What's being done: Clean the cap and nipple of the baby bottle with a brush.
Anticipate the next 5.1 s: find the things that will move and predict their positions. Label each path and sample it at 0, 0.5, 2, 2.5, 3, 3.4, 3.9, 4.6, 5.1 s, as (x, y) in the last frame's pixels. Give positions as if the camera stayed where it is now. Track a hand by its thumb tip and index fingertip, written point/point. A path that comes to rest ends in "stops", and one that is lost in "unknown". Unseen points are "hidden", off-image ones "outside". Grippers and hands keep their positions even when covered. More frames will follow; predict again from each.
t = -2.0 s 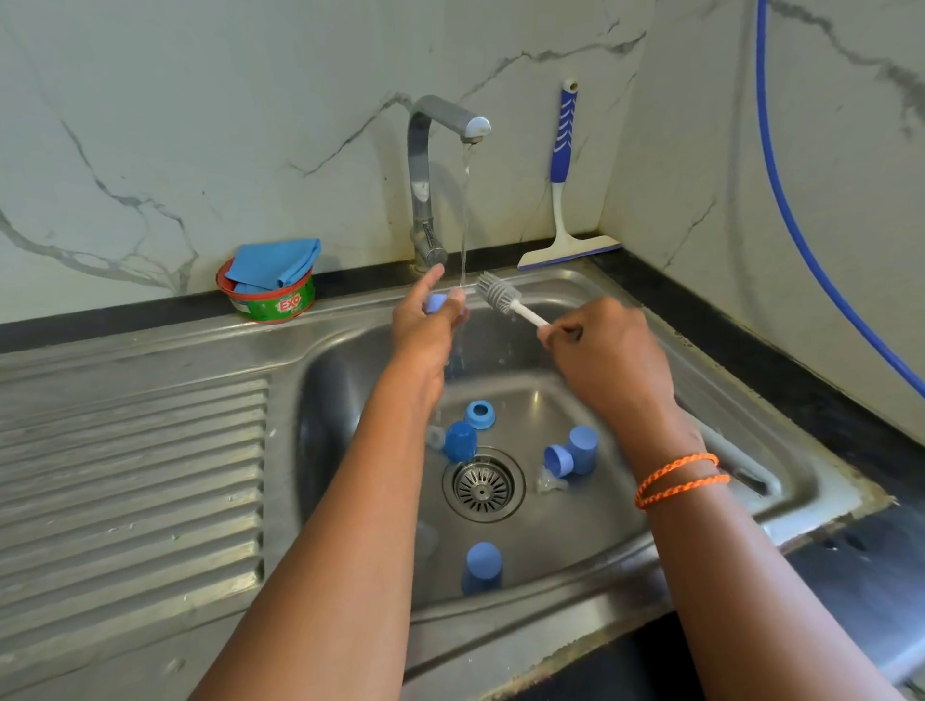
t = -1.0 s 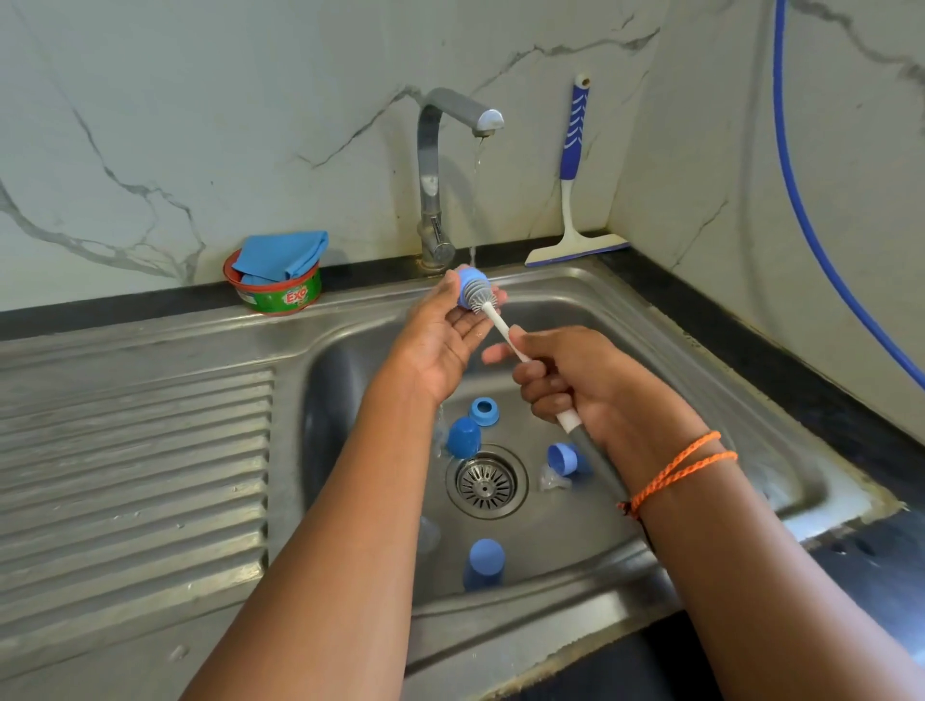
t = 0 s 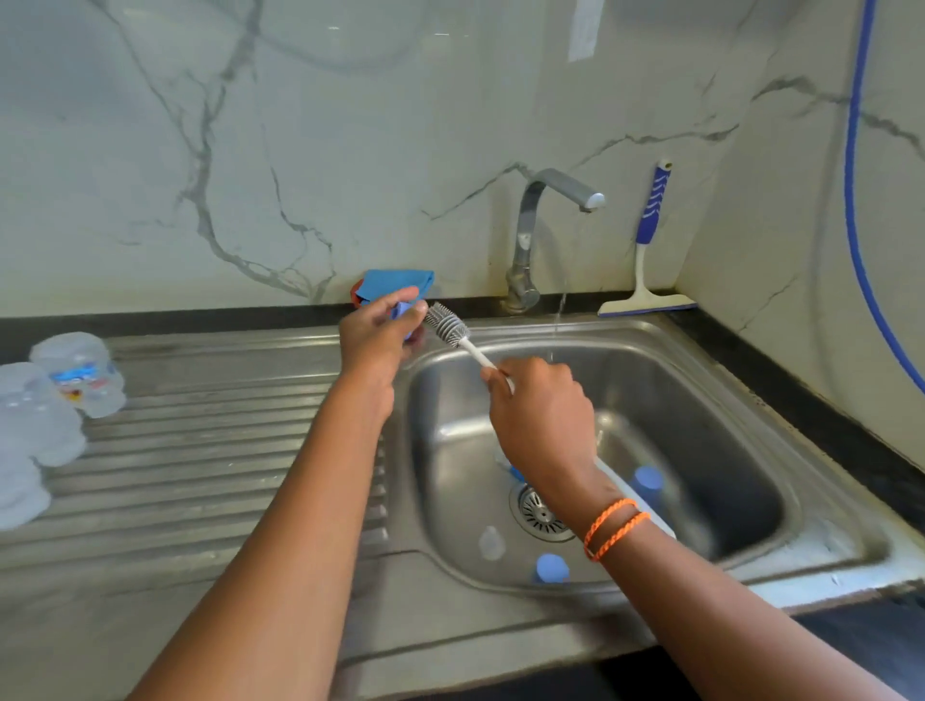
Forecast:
grey and white bottle brush: (478, 357) (272, 372) (586, 379) (591, 352) (586, 352) (602, 340) (590, 337) (570, 341) (585, 339)
lavender-blue bottle collar ring: (403, 309) (211, 375) (185, 399) stops
bright blue bottle collar ring: (549, 443) (549, 443) (549, 443) (553, 417) (533, 341) (544, 338) (542, 321) (537, 333) (537, 320)
left hand: (422, 310)/(416, 296) (220, 385)/(210, 350) (556, 430)/(563, 427) (569, 392)/(572, 399) (537, 339)/(535, 342) (542, 338)/(550, 338) (533, 326)/(543, 320) (536, 333)/(538, 327) (524, 332)/(533, 322)
right hand: (492, 366)/(501, 385) (280, 380)/(297, 395) (600, 383)/(607, 373) (608, 358)/(616, 360) (603, 359)/(606, 365) (618, 353)/(614, 377) (601, 357)/(591, 316) (586, 361)/(578, 352) (597, 355)/(589, 355)

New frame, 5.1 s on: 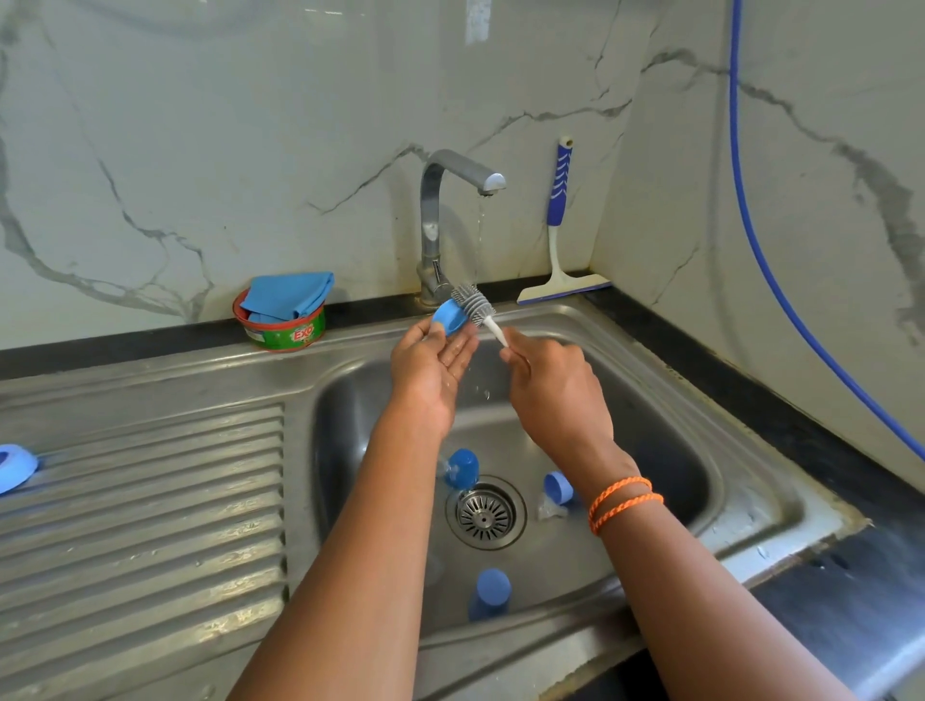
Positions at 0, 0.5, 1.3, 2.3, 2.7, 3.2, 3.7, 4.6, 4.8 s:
grey and white bottle brush: (499, 334) (487, 335) (496, 336) (496, 336) (508, 334) (517, 344) (506, 341) (492, 344) (519, 342)
left hand: (435, 331)/(446, 319) (440, 336)/(451, 324) (427, 319)/(451, 321) (445, 309)/(461, 328) (443, 325)/(467, 326) (455, 334)/(471, 326) (442, 323)/(459, 327) (440, 315)/(456, 326) (441, 312)/(459, 326)
right hand: (513, 349)/(505, 350) (501, 352)/(493, 348) (512, 354)/(505, 364) (510, 355)/(505, 360) (521, 351)/(514, 360) (530, 355)/(527, 376) (520, 354)/(509, 348) (513, 359)/(479, 366) (538, 354)/(518, 345)

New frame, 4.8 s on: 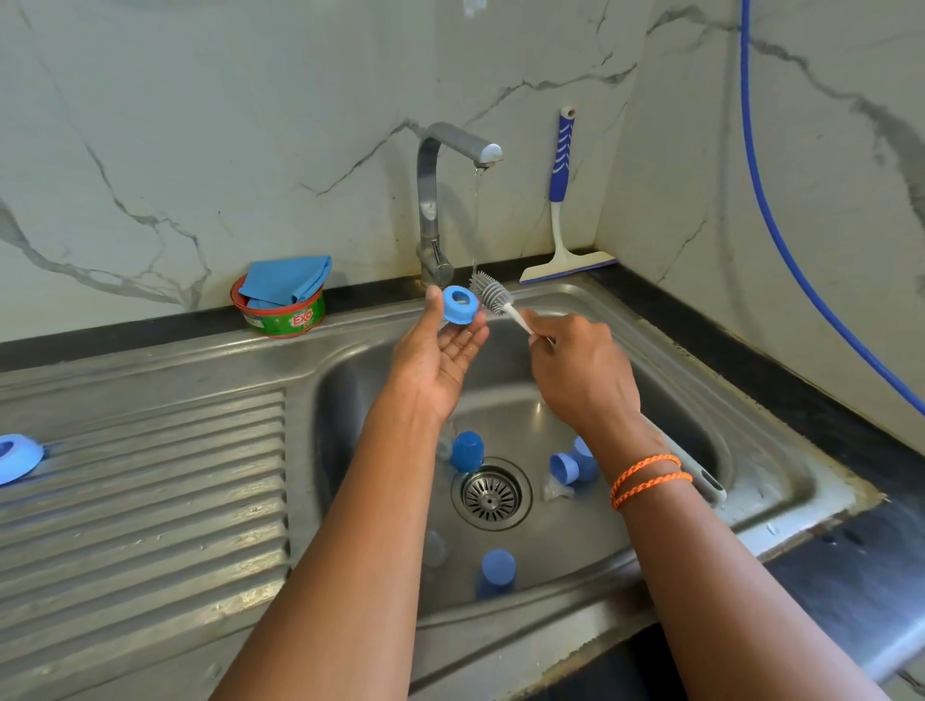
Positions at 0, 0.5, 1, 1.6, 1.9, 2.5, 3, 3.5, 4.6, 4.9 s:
grey and white bottle brush: (520, 321) (511, 323) (518, 322) (511, 316) (501, 320) (524, 317) (515, 346) (516, 348) (507, 353) (512, 342)
bright blue bottle collar ring: (460, 305) (458, 310) (467, 315) (465, 312) (442, 312) (471, 314) (457, 319) (462, 325) (462, 318) (444, 316)
left hand: (440, 292)/(459, 307) (445, 297)/(460, 310) (453, 301)/(465, 314) (460, 303)/(467, 313) (433, 304)/(448, 314) (459, 309)/(467, 315) (444, 313)/(458, 324) (457, 311)/(462, 326) (456, 304)/(464, 311) (442, 301)/(445, 315)
right hand: (540, 333)/(520, 324) (531, 336)/(509, 336) (538, 332)/(515, 322) (530, 328)/(510, 304) (523, 332)/(496, 324) (545, 328)/(526, 309) (541, 346)/(512, 326) (540, 347)/(509, 331) (528, 356)/(505, 348) (534, 345)/(512, 340)

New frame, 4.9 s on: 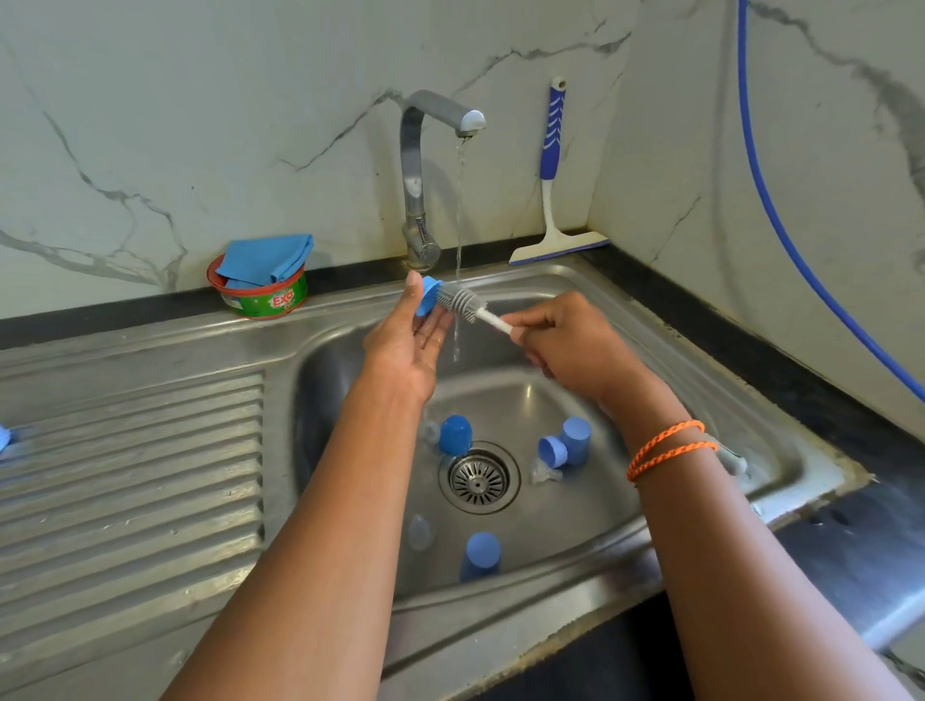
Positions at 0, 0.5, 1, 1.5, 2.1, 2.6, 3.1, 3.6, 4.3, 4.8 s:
grey and white bottle brush: (497, 322) (494, 310) (491, 307) (492, 310) (505, 316) (495, 313) (483, 310) (497, 309) (491, 304) (488, 311)
bright blue bottle collar ring: (428, 296) (458, 311) (435, 292) (434, 298) (442, 299) (432, 294) (431, 300) (434, 292) (444, 301) (437, 296)
left hand: (425, 280)/(430, 295) (442, 290)/(453, 284) (419, 270)/(442, 285) (417, 272)/(438, 292) (429, 274)/(442, 288) (417, 272)/(430, 286) (416, 275)/(431, 292) (413, 278)/(435, 281) (442, 283)/(452, 295) (434, 279)/(443, 296)
right hand: (521, 325)/(497, 321) (509, 320)/(502, 333) (509, 314)/(497, 344) (512, 315)/(501, 343) (524, 321)/(503, 314) (510, 316)/(490, 315) (506, 319)/(507, 340) (519, 321)/(504, 331) (508, 317)/(502, 336) (514, 313)/(494, 293)

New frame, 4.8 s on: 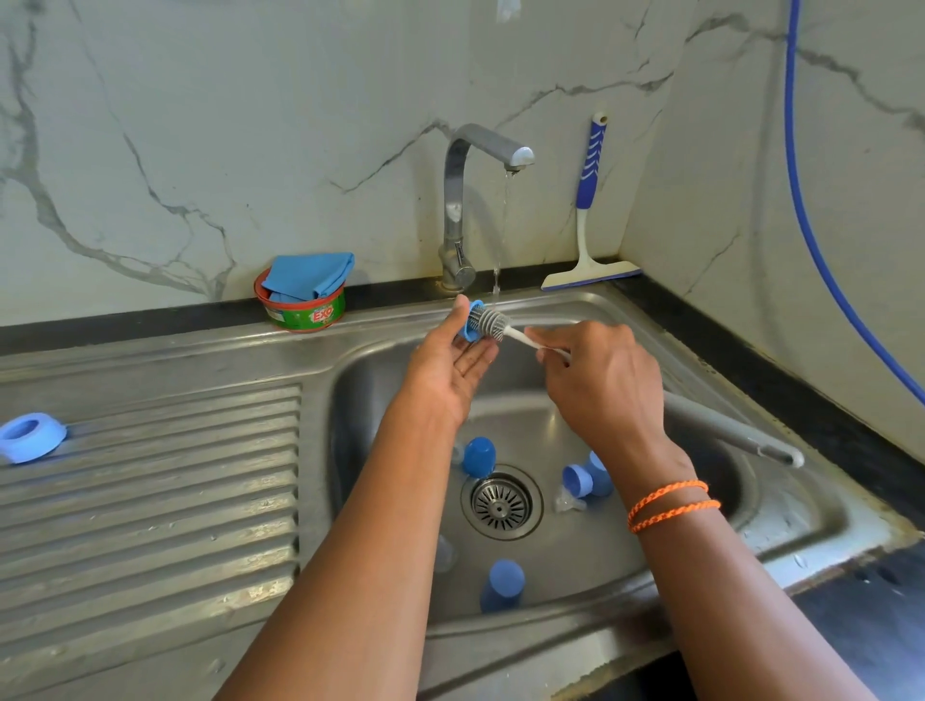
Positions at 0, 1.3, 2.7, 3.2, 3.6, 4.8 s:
grey and white bottle brush: (525, 338) (513, 352) (540, 348) (513, 348) (521, 351) (372, 365)
bright blue bottle collar ring: (473, 319) (486, 309) (494, 316) (484, 315) (493, 314) (300, 324)
left hand: (472, 303)/(478, 319) (467, 305)/(500, 317) (489, 322)/(497, 321) (470, 314)/(488, 298) (479, 315)/(491, 306) (313, 304)/(307, 330)
right hand: (551, 342)/(531, 321) (521, 362)/(501, 359) (564, 349)/(569, 348) (521, 355)/(519, 352) (540, 359)/(517, 378) (386, 374)/(391, 379)

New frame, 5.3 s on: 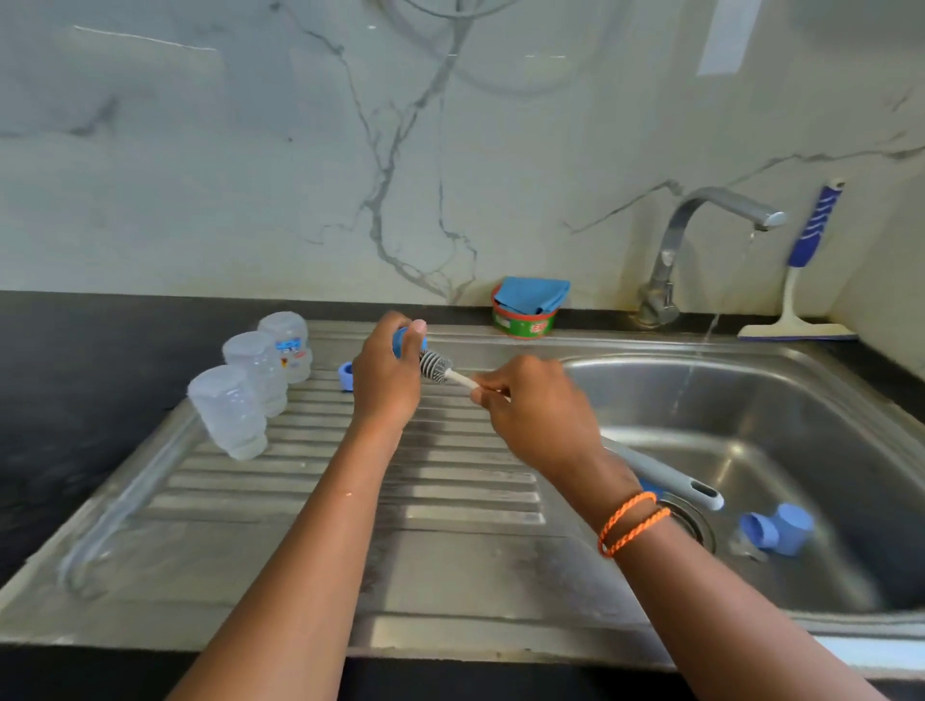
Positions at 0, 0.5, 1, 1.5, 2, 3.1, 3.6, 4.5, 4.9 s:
grey and white bottle brush: (464, 380) (456, 411) (466, 405) (639, 366) (773, 386) (770, 377) (786, 373) (770, 371) (768, 365)
bright blue bottle collar ring: (406, 343) (366, 372) (352, 395) (338, 417) (338, 417) hidden hidden hidden hidden
lavender-blue bottle collar ring: (757, 530) (757, 530) (757, 530) (757, 530) (757, 530) (693, 363) (716, 363) (698, 348) (703, 348)
left hand: (422, 316)/(423, 340) (393, 384)/(358, 365) (369, 413)/(336, 387) (564, 377)/(557, 384) (732, 449)/(731, 458) (706, 357)/(709, 346) (708, 366)/(712, 361) (701, 337)/(696, 346) (712, 346)/(697, 342)
right hand: (473, 385)/(472, 379) (474, 406)/(477, 404) (481, 403)/(484, 404) (659, 383)/(651, 399) (783, 407)/(776, 389) (789, 386)/(786, 386) (800, 387)/(817, 410) (794, 384)/(792, 405) (790, 379)/(788, 405)

